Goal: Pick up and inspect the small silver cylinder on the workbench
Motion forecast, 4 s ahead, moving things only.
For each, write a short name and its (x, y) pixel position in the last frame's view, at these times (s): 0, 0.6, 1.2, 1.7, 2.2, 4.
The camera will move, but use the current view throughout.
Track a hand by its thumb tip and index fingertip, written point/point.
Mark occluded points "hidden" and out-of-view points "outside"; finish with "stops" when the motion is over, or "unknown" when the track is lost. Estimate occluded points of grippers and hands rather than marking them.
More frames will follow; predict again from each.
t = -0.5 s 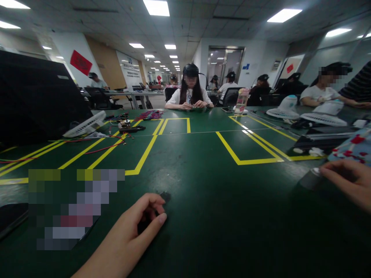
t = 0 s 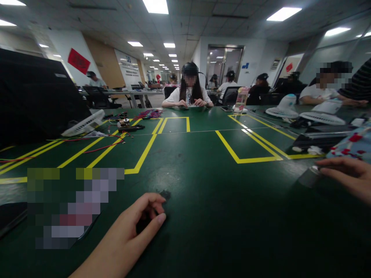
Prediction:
small silver cylinder: (309, 177) (312, 176) (209, 199) (212, 198) (245, 184) (309, 174)
tiny metal nut: hidden hidden hidden (208, 187) (204, 209) hidden
left hand: (164, 212)/(165, 205) (164, 212)/(167, 202) (168, 208)/(170, 202) (203, 188)/(209, 189) (189, 205)/(197, 196) (162, 207)/(168, 200)

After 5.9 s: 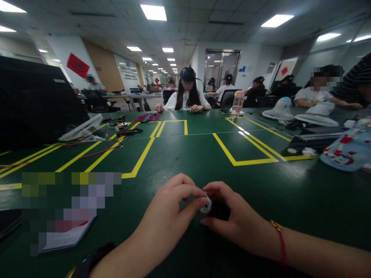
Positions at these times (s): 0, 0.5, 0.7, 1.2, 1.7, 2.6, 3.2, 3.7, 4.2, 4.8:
small silver cylinder: (206, 205) (210, 207) (222, 196) (289, 177) (289, 177) (289, 177) (289, 177) (257, 179) (203, 203) (211, 205)
left hand: (202, 198)/(209, 201) (199, 213)/(205, 210) (185, 204)/(193, 199) (161, 202)/(169, 210) (163, 208)/(172, 214) (163, 210)/(171, 209) (163, 212)/(171, 213) (165, 213)/(174, 214) (184, 206)/(191, 199) (195, 211)/(200, 212)
right hand: (206, 225)/(202, 194) (212, 222)/(207, 199) (225, 202)/(222, 182) (275, 181)/(282, 161) (215, 202)/(209, 203) (297, 161)/(299, 165) (296, 165)/(295, 168) (261, 184)/(258, 170) (206, 220)/(202, 188) (213, 220)/(204, 197)

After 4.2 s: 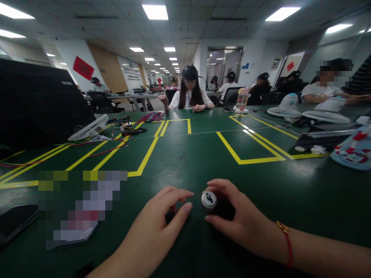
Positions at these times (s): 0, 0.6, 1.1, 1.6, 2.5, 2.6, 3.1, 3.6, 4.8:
small silver cylinder: (209, 202) (217, 203) (281, 172) (305, 173) (305, 173) (305, 173) (305, 173) (284, 172) (215, 205)
tiny metal nut: hidden (205, 211) (205, 211) (205, 211) hidden hidden hidden hidden (206, 197)
left hand: (189, 204)/(197, 197) (201, 209)/(206, 210) (167, 202)/(174, 208) (166, 202)/(172, 214) (166, 204)/(173, 219) (166, 204)/(173, 219) (166, 207)/(174, 221) (168, 207)/(175, 221) (201, 196)/(207, 200)
right hand: (212, 218)/(207, 187) (219, 219)/(210, 195) (276, 176)/(277, 159) (238, 203)/(231, 181) (310, 159)/(314, 162) (313, 159)/(316, 163) (311, 161)/(309, 162) (284, 175)/(287, 165) (217, 225)/(211, 201)

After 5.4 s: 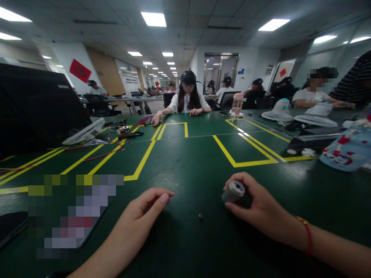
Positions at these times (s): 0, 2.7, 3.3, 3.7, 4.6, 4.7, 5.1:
small silver cylinder: (233, 192) (299, 176) (213, 207) (204, 208) (229, 192) (251, 182) (301, 175)
left hand: (168, 196)/(174, 198) (158, 209)/(162, 217) (158, 209)/(162, 217) (193, 206)/(200, 201) (186, 207)/(191, 203) (168, 205)/(173, 203) (156, 210)/(160, 210)
right hand: (231, 204)/(230, 186) (307, 170)/(307, 167) (223, 214)/(216, 195) (208, 226)/(203, 191) (230, 203)/(226, 183) (249, 189)/(249, 172) (286, 178)/(300, 159)

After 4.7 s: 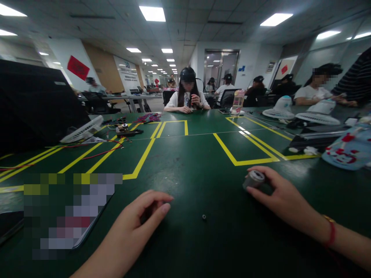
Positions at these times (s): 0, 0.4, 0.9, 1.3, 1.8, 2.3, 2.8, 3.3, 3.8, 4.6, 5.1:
small silver cylinder: (253, 181) (305, 174) (304, 175) (304, 175) (304, 175) (303, 174) (215, 208) (206, 206) (216, 206) stops
tiny metal nut: (204, 217) (204, 217) hidden hidden hidden hidden hidden hidden (202, 202) (207, 215) (203, 216)
left hand: (168, 204)/(173, 202) (156, 210)/(160, 209) (155, 213)/(160, 214) (156, 215)/(162, 218) (155, 217)/(160, 220) (156, 217)/(161, 220) (157, 217)/(162, 220) (200, 201)/(207, 199) (197, 201)/(202, 204) (200, 217)/(207, 217) (198, 216)/(204, 211)
right hand: (251, 188)/(251, 171) (289, 177)/(304, 157) (224, 199)/(219, 200) (313, 163)/(318, 164) (306, 162)/(314, 164) (310, 171)/(312, 164) (224, 218)/(219, 199) (207, 223)/(203, 195) (218, 221)/(208, 198) stops

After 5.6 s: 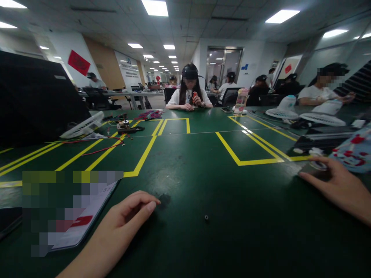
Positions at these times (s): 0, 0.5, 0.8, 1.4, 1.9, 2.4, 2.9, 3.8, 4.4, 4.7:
small silver cylinder: (313, 171) (314, 173) (314, 173) (314, 173) (314, 173) (314, 173) (314, 173) (295, 171) (211, 205) (212, 205)
left hand: (154, 205)/(158, 208) (158, 206)/(162, 213) (158, 207)/(161, 216) (160, 210)/(162, 217) (159, 210)/(161, 220) (158, 211)/(161, 220) (159, 210)/(161, 222) (162, 210)/(164, 223) (171, 214)/(176, 217) (198, 215)/(204, 201)
right hand: (303, 170)/(308, 160) (216, 224)/(206, 204) (261, 172)/(255, 169) (322, 162)/(327, 163) (323, 163)/(320, 160) (328, 170)/(320, 160) (322, 164)/(308, 161) (295, 174)/(300, 160) (217, 223)/(203, 190) (218, 223)/(203, 190)

